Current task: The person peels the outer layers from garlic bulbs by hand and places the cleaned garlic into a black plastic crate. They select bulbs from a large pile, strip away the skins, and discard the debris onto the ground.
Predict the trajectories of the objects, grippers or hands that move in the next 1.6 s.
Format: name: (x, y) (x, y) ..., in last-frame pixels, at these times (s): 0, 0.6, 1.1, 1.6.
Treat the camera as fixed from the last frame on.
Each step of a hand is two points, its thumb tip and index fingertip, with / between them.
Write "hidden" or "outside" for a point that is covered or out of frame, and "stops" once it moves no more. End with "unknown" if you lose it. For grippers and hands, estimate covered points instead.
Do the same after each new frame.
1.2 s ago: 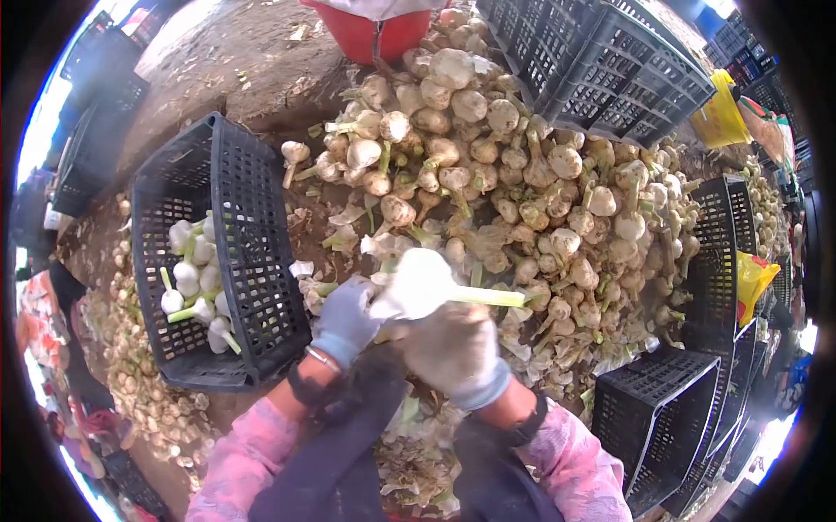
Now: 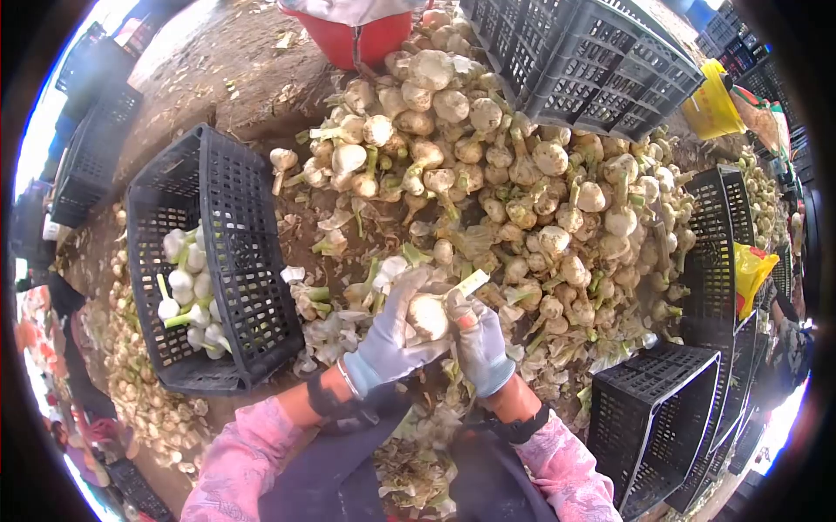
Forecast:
white garlic bulb with green stem: (430, 315) (412, 327) (419, 354) (451, 320)
left hand: (444, 349)/(422, 273) (407, 340)/(426, 299) (409, 333)/(426, 325) (413, 364)/(420, 331)
right hand: (452, 304)/(439, 297) (448, 336)/(436, 312) (454, 365)/(443, 328) (467, 346)/(470, 309)

